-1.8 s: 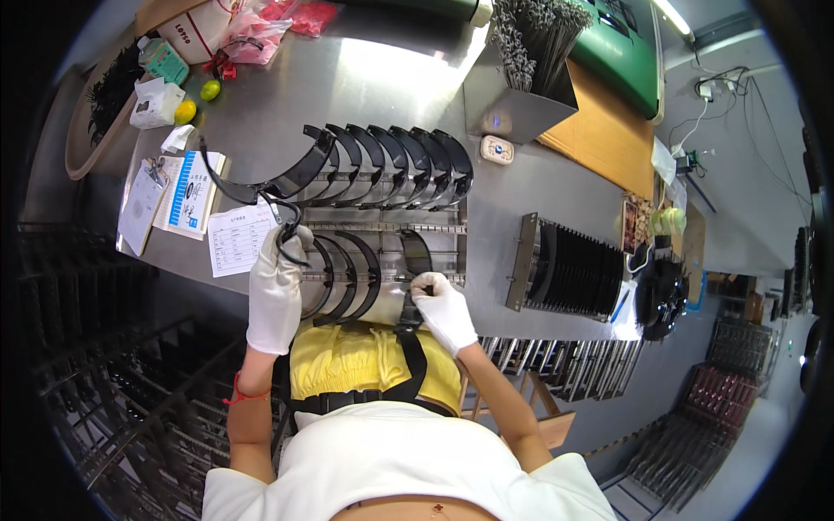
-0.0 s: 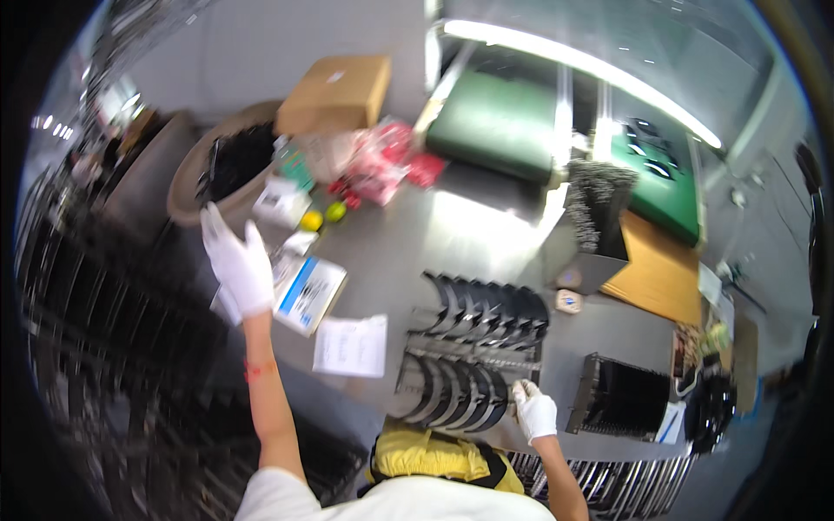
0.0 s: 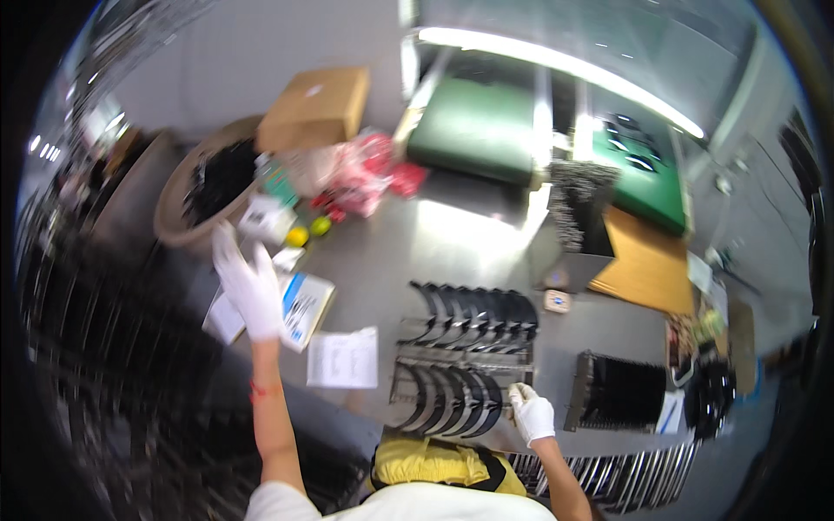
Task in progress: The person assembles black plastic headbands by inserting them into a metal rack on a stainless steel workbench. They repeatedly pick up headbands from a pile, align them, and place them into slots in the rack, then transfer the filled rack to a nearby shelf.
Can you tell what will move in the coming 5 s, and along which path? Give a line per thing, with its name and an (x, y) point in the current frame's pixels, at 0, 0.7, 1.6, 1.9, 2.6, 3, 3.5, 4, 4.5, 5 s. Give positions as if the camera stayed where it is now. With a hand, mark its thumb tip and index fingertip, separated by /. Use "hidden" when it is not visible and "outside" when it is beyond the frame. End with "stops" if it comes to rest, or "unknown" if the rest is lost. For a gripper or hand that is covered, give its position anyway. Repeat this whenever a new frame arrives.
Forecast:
black cross-and-ring sprue: hidden hidden (714, 407) (733, 397) (653, 364) (641, 383) (635, 395) (650, 401) (669, 405) (682, 413)
dark tinted lens: hidden hidden hidden hidden (677, 369) (648, 384) (655, 380) (657, 385) hidden hidden
dark tinted lens: hidden hidden hidden hidden (677, 329) (662, 341) (660, 354) (675, 360) (692, 370) (689, 366)
dark tinted lens: hidden hidden hidden hidden (645, 321) (640, 362) (631, 365) (649, 365) (669, 371) (686, 394)
dark tinted lens: hidden hidden hidden hidden (625, 428) (622, 455) (608, 461) (622, 458) (645, 456) (678, 437)
left hand: (256, 245)/(224, 224) (534, 346)/(538, 344) unknown
right hand: (513, 388)/(513, 391) (694, 414)/(684, 421) (711, 418)/(719, 428) (731, 410)/(738, 420) (671, 393)/(683, 368) (646, 405)/(645, 398) (656, 390)/(649, 386) (661, 390)/(656, 382) (682, 405)/(692, 369) (682, 389)/(695, 364)

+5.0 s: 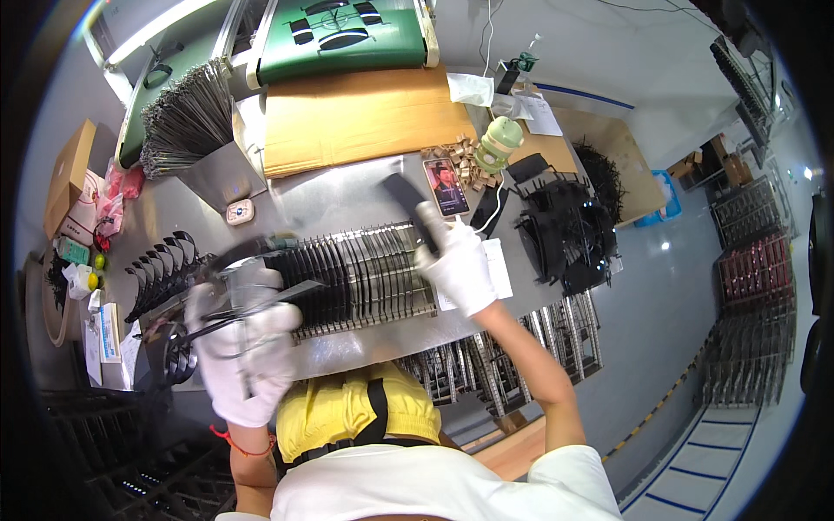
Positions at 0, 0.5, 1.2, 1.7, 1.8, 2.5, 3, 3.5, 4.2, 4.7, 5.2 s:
slotted metal rack of dark lenses: (354, 280) (354, 280) (354, 280) (354, 280) (354, 280) (354, 280) (354, 280) (354, 280) (353, 283) (366, 277) (325, 298)
black cross-and-ring sprue: (241, 317) (253, 330) (211, 346) (180, 293) (180, 293) (273, 326) (345, 291) (519, 224) hidden hidden hidden
dark tinted lens: (412, 208) (415, 260) hidden hidden hidden hidden hidden hidden hidden hidden hidden
dark tinted lens: (195, 287) (252, 252) (426, 237) (409, 255) (409, 255) hidden hidden hidden hidden hidden hidden
dark tinted lens: (163, 365) (165, 354) (156, 386) (213, 409) (274, 385) (426, 247) hidden hidden hidden hidden hidden
thin metal rod: hidden hidden hidden hidden hidden hidden hidden (151, 129) hidden (228, 366) (225, 382)
left hand: (211, 278)/(274, 266) (214, 295)/(282, 282) (200, 333)/(233, 309) (169, 290)/(173, 247) (183, 278)/(170, 249) (275, 350)/(243, 313) (350, 321)/(323, 293) (158, 133)/(148, 134) unknown
right hand: (423, 247)/(426, 202) (407, 280)/(419, 264) (432, 254)/(431, 226) (400, 270)/(412, 237) (394, 272)/(406, 233) (429, 275)/(433, 270) (391, 307)/(382, 287) (530, 212)/(514, 216) (432, 319)/(439, 289) (442, 298)/(446, 284) (383, 349)/(366, 330)

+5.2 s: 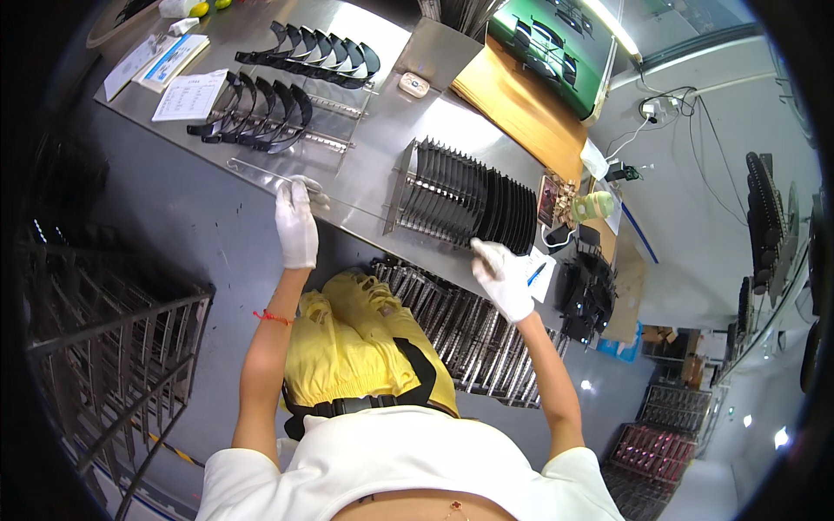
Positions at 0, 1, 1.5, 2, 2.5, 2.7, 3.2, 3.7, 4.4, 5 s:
slotted metal rack of dark lenses: (465, 198) (471, 199) (473, 203) (472, 202) (469, 201) (466, 201) (461, 197) (464, 200) (463, 187) (441, 204)
thin metal rod: (306, 188) (313, 201) (329, 197) (352, 212) (377, 215) (372, 214) (412, 225) (446, 236) hidden hidden
left hand: (297, 183)/(307, 185) (322, 196)/(329, 202) (340, 196)/(347, 204) (348, 203)/(350, 217) (353, 197)/(361, 209) (325, 191)/(331, 202) (359, 200)/(362, 212) (388, 235)/(379, 225) (387, 196)/(378, 197) outside
right hand: (476, 266)/(474, 244) (414, 218)/(413, 179) (414, 216)/(414, 178) (445, 220)/(446, 182) (466, 230)/(468, 193) (472, 234)/(475, 201) (499, 228)/(505, 198) (534, 214)/(540, 191) (492, 253)/(500, 249) (459, 279)/(468, 292)

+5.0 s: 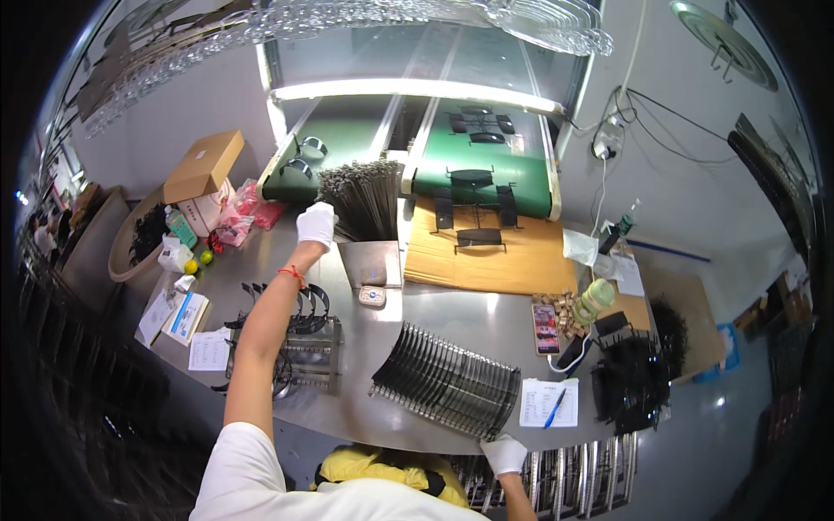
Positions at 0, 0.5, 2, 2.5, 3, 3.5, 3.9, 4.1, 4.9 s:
slotted metal rack of dark lenses: (446, 380) (456, 394) (442, 387) (447, 388) (445, 388) (454, 392) (449, 393) (447, 393) (440, 388)
thin metal rod: (326, 199) (311, 244) (380, 317) (400, 328) (400, 323) (410, 327) (414, 329) (413, 328) (451, 341)
left hand: (334, 217)/(326, 217) (298, 241)/(308, 240) (383, 311)/(390, 318) (389, 312)/(396, 318) (400, 311)/(403, 325) (389, 308)/(393, 316) (387, 307)/(393, 315) (400, 314)/(403, 325) (405, 319)/(409, 322)
right hand: (481, 440)/(496, 446) (503, 454)/(510, 449) (420, 344)/(414, 324) (418, 343)/(411, 322) (417, 343)/(411, 321) (461, 346)/(460, 337) (451, 343)/(453, 344) (449, 345)/(452, 342) (475, 349)/(476, 351)

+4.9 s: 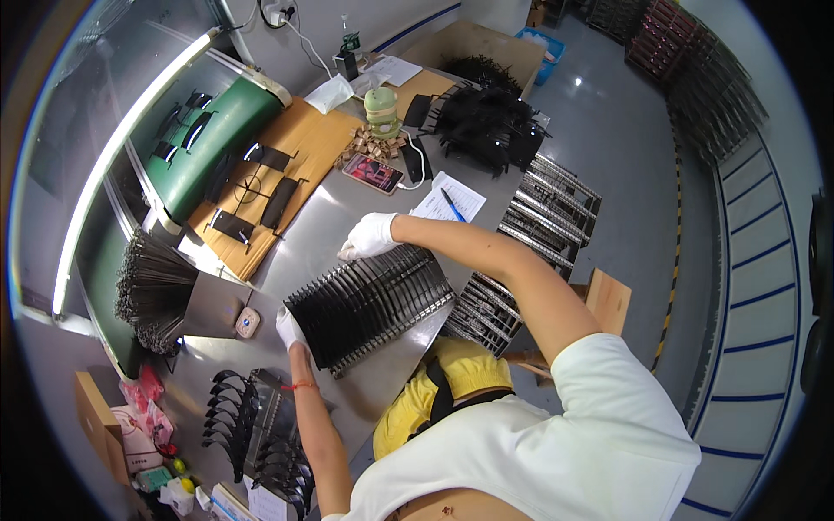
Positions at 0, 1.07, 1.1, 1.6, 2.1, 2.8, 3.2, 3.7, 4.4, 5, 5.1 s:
slotted metal rack of dark lenses: (369, 306) (358, 311) (359, 312) (364, 316) (350, 315) (321, 326) (350, 321) (354, 323) (348, 317) (344, 329) (325, 335)
small wooden block: hidden hidden hidden (373, 149) (385, 155) (414, 201) (383, 314) (371, 316) (368, 308) hidden hidden
left hand: (288, 303)/(293, 300) (281, 320)/(284, 313) (278, 323)/(281, 316) (370, 372)/(387, 358) (357, 337)/(363, 324) (344, 314)/(359, 320) (363, 308)/(373, 320) (361, 310)/(375, 327) (365, 305)/(372, 312) (360, 390)/(338, 380) (352, 400)/(330, 398)
right hand: (343, 254)/(349, 253) (414, 171)/(412, 170) (414, 169)/(411, 167) (375, 151)/(374, 154) (389, 155)/(385, 154) (410, 213)/(399, 204) (380, 316)/(378, 308) (382, 318)/(372, 312) (376, 328)/(363, 302) (448, 244)/(366, 235) (476, 240)/(381, 256)

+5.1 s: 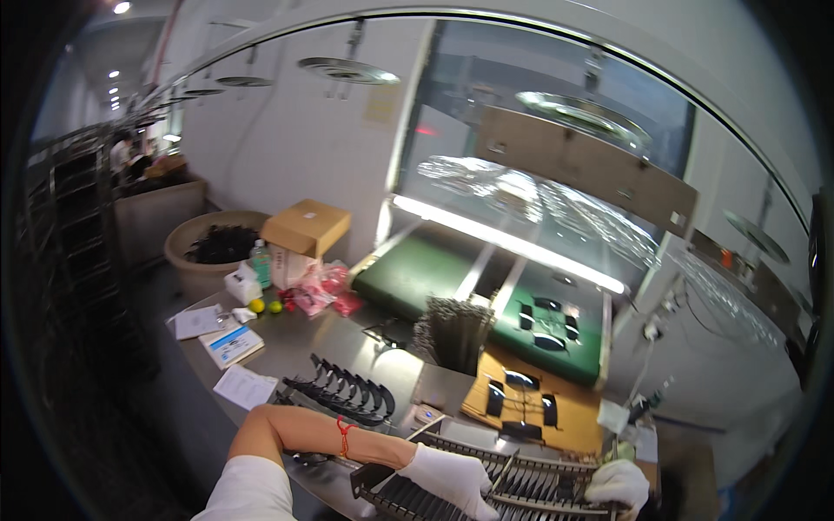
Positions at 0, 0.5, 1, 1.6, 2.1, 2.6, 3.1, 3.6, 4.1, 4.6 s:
slotted metal rack of dark lenses: (489, 488) (370, 401) (369, 135) (403, 108) (397, 150) (401, 145) (405, 139) (405, 139) hidden hidden
small black ring sprue: (388, 339) (388, 339) (388, 339) (388, 339) (388, 339) (388, 339) (395, 344) (333, 322) (280, 369) (268, 376)
curved black plastic band: hidden hidden (337, 314) (337, 314) (337, 314) (337, 314) (403, 340) (351, 333) (399, 456) (360, 457)
curved black plastic band: hidden hidden hidden hidden hidden hidden hidden (322, 301) (282, 344) (297, 354)
left hand: (481, 515)/(460, 500) (317, 358)/(335, 331) (111, 310)/(139, 299) (145, 311)/(147, 306) (111, 289)/(114, 289) unknown
right hand: outside/(581, 501) (439, 390)/(442, 391) (311, 60)/(352, 73) (334, 55)/(363, 73) (318, 44)/(353, 55) (314, 218)/(322, 219) (408, 352)/(390, 349) (348, 346)/(341, 344) (386, 454)/(397, 449) (361, 456)/(364, 462)

